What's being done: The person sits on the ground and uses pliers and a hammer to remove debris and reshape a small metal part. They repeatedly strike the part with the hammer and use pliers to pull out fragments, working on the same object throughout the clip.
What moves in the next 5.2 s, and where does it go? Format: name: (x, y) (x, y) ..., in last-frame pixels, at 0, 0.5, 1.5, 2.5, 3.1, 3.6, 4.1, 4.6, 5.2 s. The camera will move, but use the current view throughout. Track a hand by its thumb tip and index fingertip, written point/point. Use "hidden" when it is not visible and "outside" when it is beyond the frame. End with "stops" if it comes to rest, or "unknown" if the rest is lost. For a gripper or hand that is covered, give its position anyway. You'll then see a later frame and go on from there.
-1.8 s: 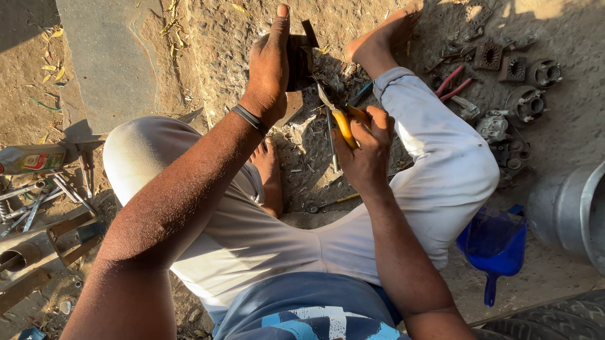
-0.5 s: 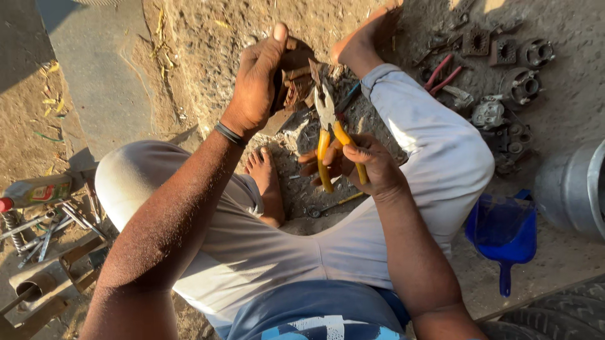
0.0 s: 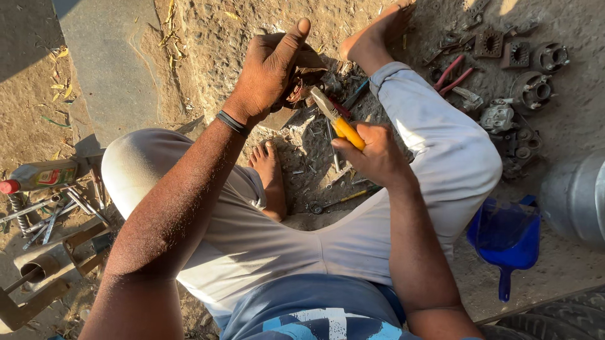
rusty metal transformer core with copper windings: (295, 77) (290, 82) (300, 85) (298, 91) (301, 91) (300, 94) (299, 80) (294, 76) (297, 73)
yellow-handled pliers: (337, 122) (339, 122) (332, 130) (350, 131) (339, 125) (366, 116) (370, 116) (343, 125) (395, 146)
left hand: (305, 33)/(312, 57) (302, 41)/(307, 57) (308, 41)/(310, 63) (301, 46)/(288, 78) (303, 57)/(294, 83) (302, 53)/(289, 82) (273, 39)/(288, 51) (263, 41)/(290, 36) (262, 36)/(288, 35)
right hand: (335, 144)/(350, 145) (336, 136)/(349, 131) (326, 152)/(335, 158) (347, 146)/(369, 139) (351, 141)/(366, 131) (360, 135)/(376, 127) (354, 132)/(359, 125) (335, 145)/(338, 140) (354, 140)/(369, 133)

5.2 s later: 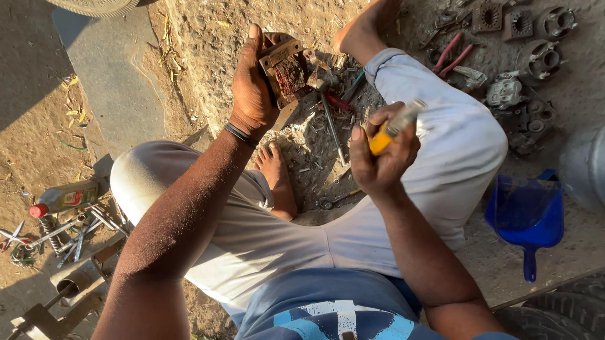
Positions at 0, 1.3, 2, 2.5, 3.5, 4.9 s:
rusty metal transformer core with copper windings: (285, 71) (286, 79) (290, 88) (304, 105) (303, 104) (302, 87)
yellow-handled pliers: (389, 132) (329, 121) (339, 119) (349, 131) (335, 134) (337, 124)
left hand: (245, 39)/(272, 35) (247, 50)/(267, 39) (263, 40)/(302, 65) (290, 52)/(312, 67) (290, 65)/(302, 76) (317, 68)/(316, 58)
right hand: (347, 130)/(361, 122) (332, 138)/(339, 103) (342, 127)/(355, 111) (356, 114)/(366, 117) (324, 143)/(334, 144) (326, 130)/(333, 120)

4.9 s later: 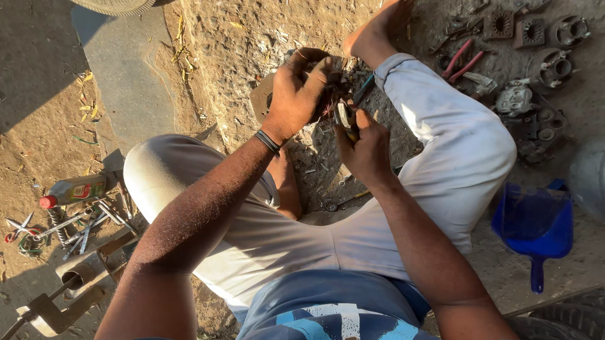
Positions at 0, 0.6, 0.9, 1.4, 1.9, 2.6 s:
yellow-handled pliers: (347, 125) (366, 138) (343, 124) (367, 128) (397, 179) (369, 121)
left hand: (329, 69)/(328, 59) (303, 54)/(313, 59) (306, 55)/(307, 63) (297, 55)/(299, 50) (290, 53)/(290, 50) (293, 50)/(298, 53)
right hand: (335, 130)/(342, 120) (351, 136)/(347, 122) (325, 144)/(325, 143) (335, 144)/(339, 139) (345, 138)/(350, 138) (341, 137)/(346, 144)

